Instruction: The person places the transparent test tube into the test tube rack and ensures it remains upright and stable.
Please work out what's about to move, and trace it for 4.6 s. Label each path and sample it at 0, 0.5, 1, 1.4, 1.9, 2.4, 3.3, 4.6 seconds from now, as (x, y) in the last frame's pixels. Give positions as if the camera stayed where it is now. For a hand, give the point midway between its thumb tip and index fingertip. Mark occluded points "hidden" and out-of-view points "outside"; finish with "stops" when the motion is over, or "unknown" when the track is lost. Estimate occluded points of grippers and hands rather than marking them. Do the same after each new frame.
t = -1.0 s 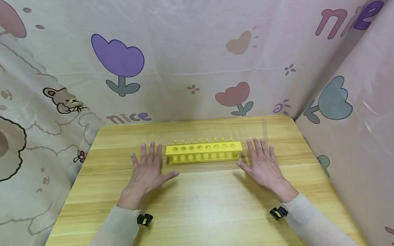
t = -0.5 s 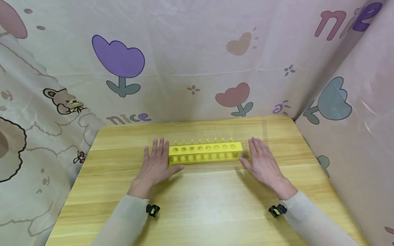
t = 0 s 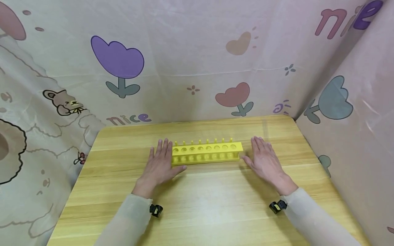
transparent test tube: (267, 133) (267, 133) (267, 133) (266, 136) (265, 135) (264, 136) (264, 131) (251, 127)
right hand: (246, 148) (257, 141) (266, 132) (264, 133) (262, 135) (262, 137) (261, 127) (247, 129)

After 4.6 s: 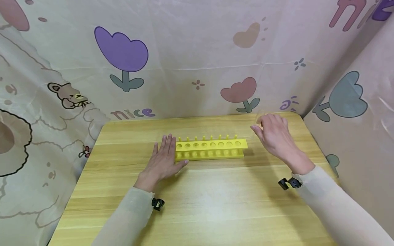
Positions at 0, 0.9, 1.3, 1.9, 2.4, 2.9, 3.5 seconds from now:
transparent test tube: (258, 124) (226, 125) (220, 127) (216, 135) (215, 139) stops
right hand: (253, 126) (219, 128) (212, 132) (211, 140) (209, 144) stops

